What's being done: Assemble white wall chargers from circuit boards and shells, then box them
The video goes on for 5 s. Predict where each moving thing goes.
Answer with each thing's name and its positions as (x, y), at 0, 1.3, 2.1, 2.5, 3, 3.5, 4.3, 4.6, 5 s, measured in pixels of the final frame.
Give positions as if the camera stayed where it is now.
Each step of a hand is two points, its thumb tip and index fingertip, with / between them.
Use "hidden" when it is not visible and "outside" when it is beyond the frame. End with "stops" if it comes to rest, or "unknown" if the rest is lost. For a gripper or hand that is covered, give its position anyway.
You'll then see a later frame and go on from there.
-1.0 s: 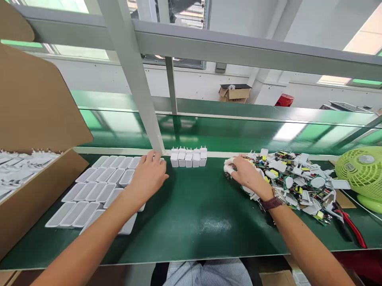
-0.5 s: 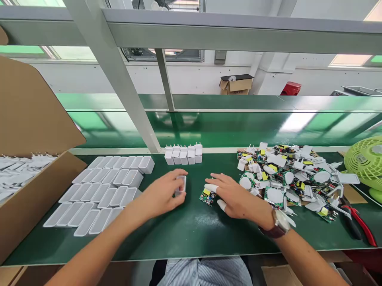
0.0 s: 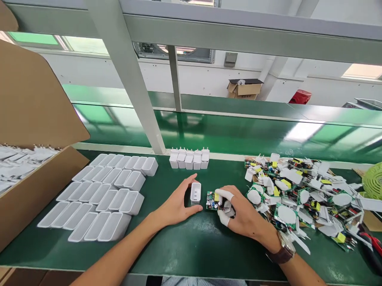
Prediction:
circuit board with white plug cap: (215, 201) (201, 191) (200, 190) (200, 190) (200, 190) (195, 190) (190, 186) (191, 186) (200, 178)
left hand: (200, 206)/(196, 175) (194, 199)/(194, 175) (197, 200)/(194, 174) (197, 200)/(195, 175) (198, 200)/(196, 175) (197, 201)/(196, 175) (189, 187)/(187, 174) (190, 186)/(188, 174) (197, 198)/(189, 172)
right hand: (225, 210)/(215, 192) (208, 200)/(201, 182) (209, 200)/(203, 180) (210, 200)/(202, 182) (209, 200)/(201, 182) (207, 201)/(201, 193) (204, 203)/(197, 194) (204, 204)/(197, 195) (205, 195)/(199, 189)

